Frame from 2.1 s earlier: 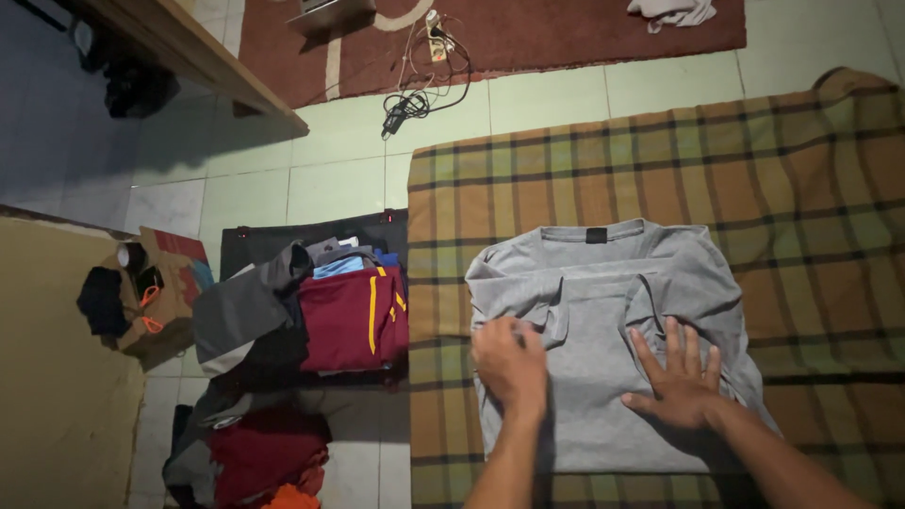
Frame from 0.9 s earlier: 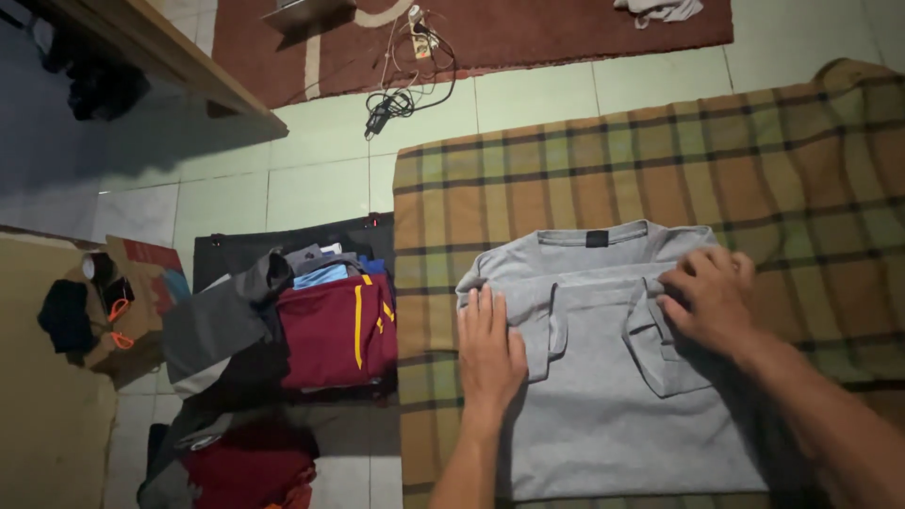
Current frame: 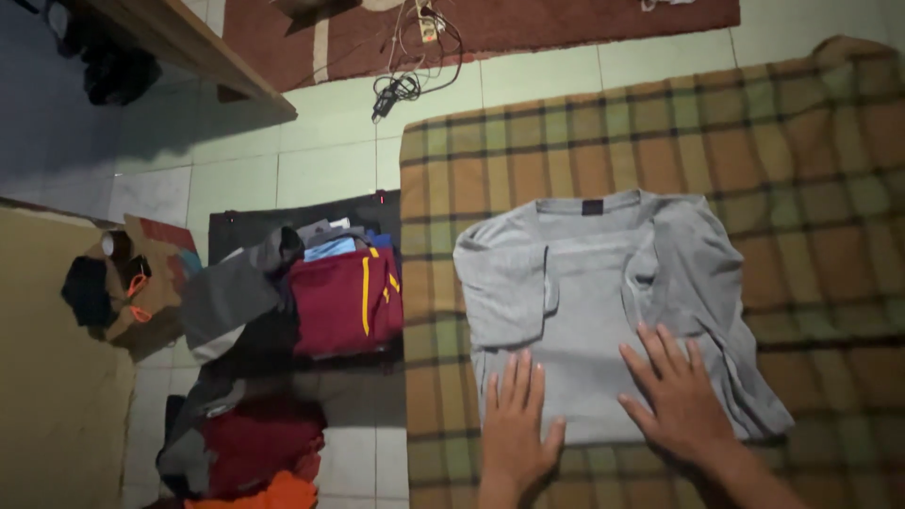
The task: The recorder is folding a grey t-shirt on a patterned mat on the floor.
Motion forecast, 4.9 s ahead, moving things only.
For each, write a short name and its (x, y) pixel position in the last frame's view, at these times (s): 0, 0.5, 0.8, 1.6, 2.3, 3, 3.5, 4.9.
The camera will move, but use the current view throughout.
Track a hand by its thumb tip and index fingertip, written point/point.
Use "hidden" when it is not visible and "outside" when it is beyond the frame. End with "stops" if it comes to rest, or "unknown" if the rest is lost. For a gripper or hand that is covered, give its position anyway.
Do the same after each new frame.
grey t-shirt: (605, 317) (605, 314) (604, 317) (602, 324) (617, 368) (615, 378) (602, 376) (607, 357)
left hand: (560, 419)/(536, 363) (530, 435)/(537, 384) (523, 435)/(536, 391) (519, 451)/(532, 411) (538, 497)/(545, 468) (532, 499)/(540, 480) (521, 486)/(533, 467) (520, 455)/(520, 432)
right hand: (622, 398)/(625, 344) (680, 447)/(655, 377) (714, 425)/(677, 383) (730, 420)/(716, 409) (750, 465)/(730, 443) (744, 477)/(722, 446) (744, 481)/(719, 449) (751, 437)/(735, 418)

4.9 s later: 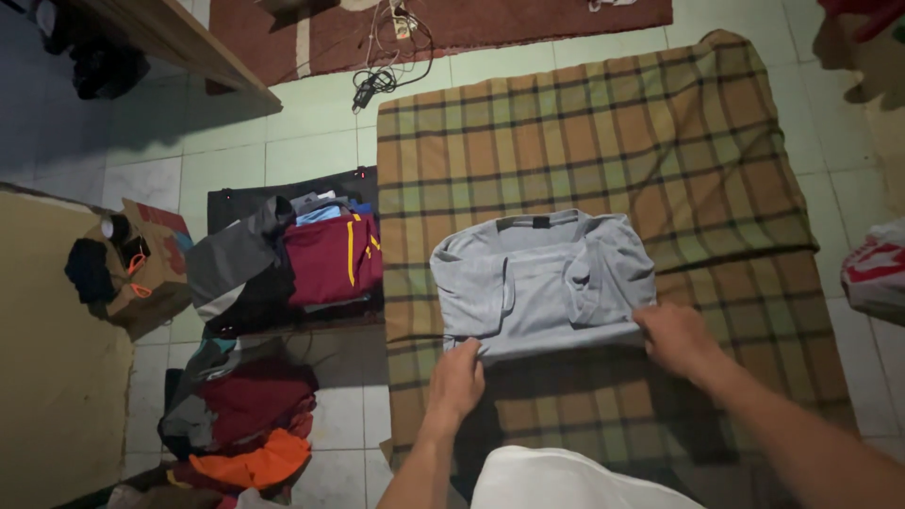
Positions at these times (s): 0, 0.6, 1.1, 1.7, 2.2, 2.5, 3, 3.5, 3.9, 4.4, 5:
grey t-shirt: (544, 286) (539, 260) (537, 249) (537, 245) (537, 252) (538, 250) (540, 257) stops
left hand: (478, 362)/(478, 345) (446, 275)/(446, 264) (441, 232)/(439, 229) (530, 304)/(532, 270) (479, 307)/(451, 272) (445, 259)/(418, 249) (439, 244)/(428, 246) (420, 258)/(422, 261) (419, 243)/(405, 238) (446, 304)/(433, 304) (433, 296)/(431, 303)
right hand: (651, 338)/(641, 326) (632, 247)/(631, 230) (618, 206)/(624, 198) (555, 296)/(540, 264) (621, 293)/(603, 248) (614, 297)/(603, 245) (618, 299)/(604, 249) (618, 297)/(602, 248) (617, 296)/(602, 247) (610, 299)/(603, 247) (624, 293)/(605, 248)

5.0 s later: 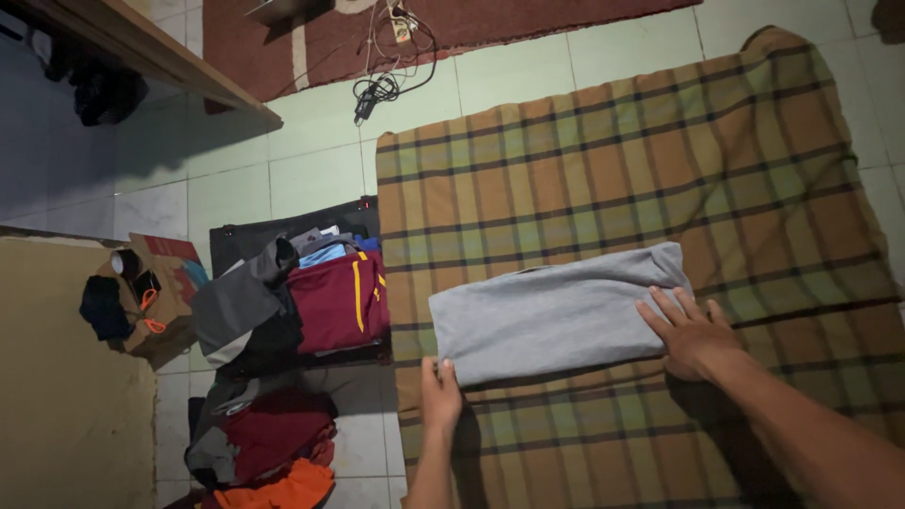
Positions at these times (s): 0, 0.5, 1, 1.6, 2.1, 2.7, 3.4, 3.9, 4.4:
left hand: (448, 360)/(447, 365) (456, 357)/(450, 358) (460, 351)/(455, 346) (458, 339)/(441, 310) (461, 330)/(444, 307) (516, 344)/(511, 306) (500, 388)/(483, 349) (554, 333)/(545, 292) (492, 343)/(457, 316)
right hand: (668, 359)/(642, 302) (645, 331)/(635, 287) (651, 274)/(649, 258) (670, 251)/(659, 245) (646, 283)/(640, 242) (617, 305)/(609, 259) (642, 343)/(645, 294) (558, 329)/(542, 287) (646, 293)/(652, 245)

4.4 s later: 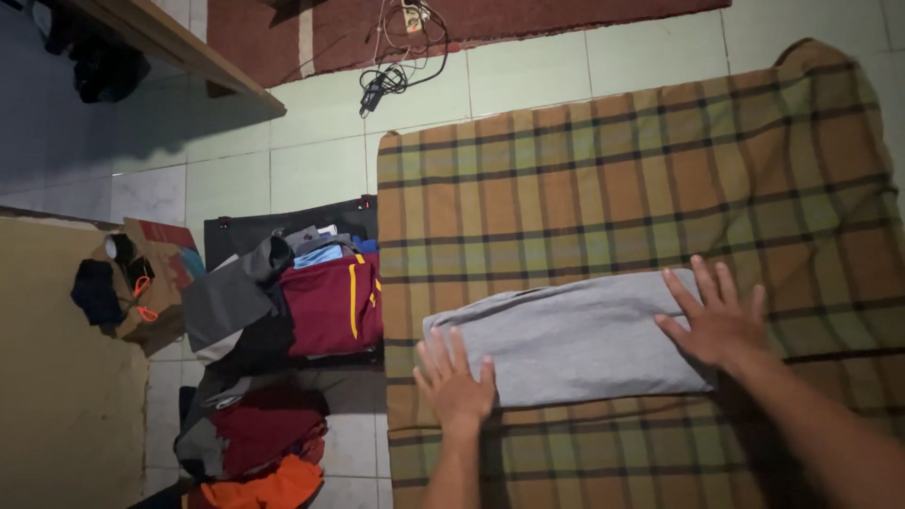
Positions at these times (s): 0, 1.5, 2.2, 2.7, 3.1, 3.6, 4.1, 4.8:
grey t-shirt: (568, 339) (569, 337) (565, 356) (576, 398) (573, 378) (567, 386) (565, 403) (585, 396)
left hand: (491, 361)/(456, 330) (553, 376)/(550, 380) (536, 385)/(551, 373) (547, 392)/(535, 360) (530, 368)/(526, 352) (521, 377)/(491, 345) (496, 367)/(474, 331) (522, 384)/(500, 339)
right hand: (658, 319)/(669, 268) (585, 315)/(582, 280) (595, 338)/(597, 336) (621, 365)/(617, 369) (618, 374)/(614, 375) (615, 385)/(604, 384) (629, 370)/(618, 367) (646, 370)/(637, 370)

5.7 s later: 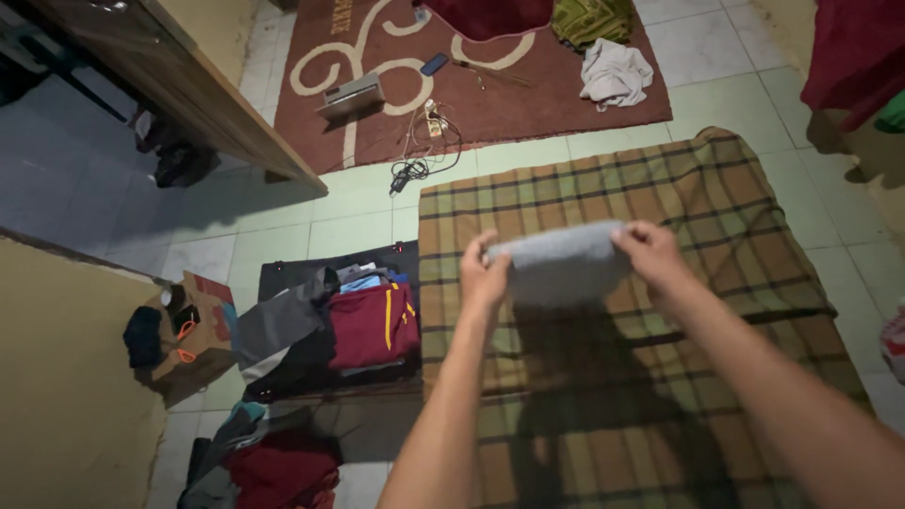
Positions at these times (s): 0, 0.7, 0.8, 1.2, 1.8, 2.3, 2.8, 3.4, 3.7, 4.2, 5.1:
grey t-shirt: (561, 263) (582, 401) (580, 400) (583, 402) (590, 416) (587, 418) (584, 413) (586, 417) (585, 416) (582, 418) (575, 419)
left hand: (509, 255)/(499, 236) (543, 458)/(538, 444) (529, 434)/(528, 423) (550, 416)/(541, 402) (560, 440)/(554, 427) (552, 430)/(537, 396) (590, 432)/(574, 373) (584, 415)/(574, 371) (583, 421)/(573, 377) (605, 438)/(590, 400) (557, 474)/(561, 448)
right hand: (615, 237)/(614, 243) (654, 459)/(653, 460) (650, 438)/(653, 435) (626, 402)/(620, 403) (644, 433)/(648, 438) (627, 425)/(632, 407) (592, 425)/(581, 368) (583, 415)/(584, 369) (579, 413)/(583, 370) (597, 437)/(592, 401) (631, 482)/(609, 451)

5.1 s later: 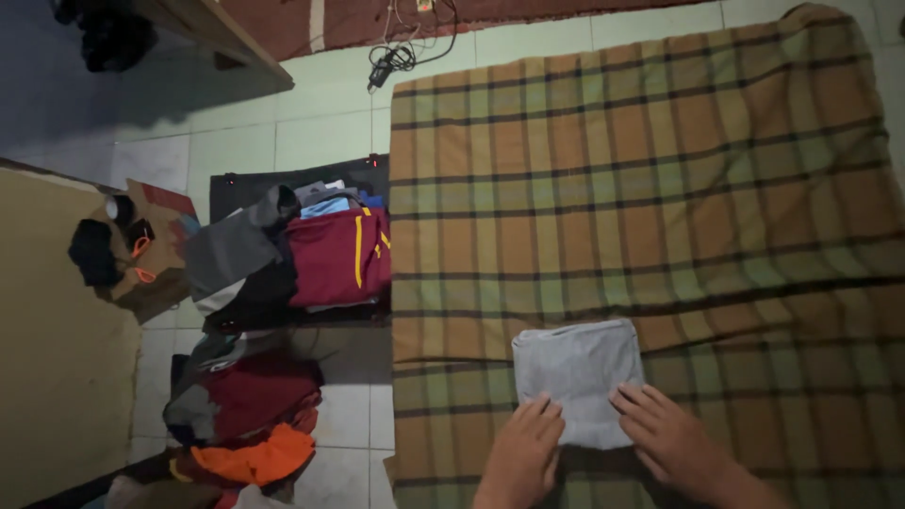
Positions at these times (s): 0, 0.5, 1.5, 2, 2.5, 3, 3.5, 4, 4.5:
grey t-shirt: (580, 382) (624, 418) (577, 328) (575, 333) (581, 348) (581, 339) stops
left hand: (555, 449)/(562, 422) (564, 350)/(559, 349) (573, 336)/(555, 299) (556, 338)/(535, 303) (574, 345)/(559, 309) (570, 390)/(552, 351) (570, 402)/(567, 397) (564, 407)/(567, 378) (571, 395)/(568, 400)
right hand: (638, 450)/(616, 416) (650, 347)/(644, 346) (571, 338)/(574, 296) (591, 338)/(607, 297) (582, 347)/(595, 304) (589, 385)/(602, 340) (600, 407)/(602, 393) (611, 410)/(610, 394) (608, 396)/(610, 393)

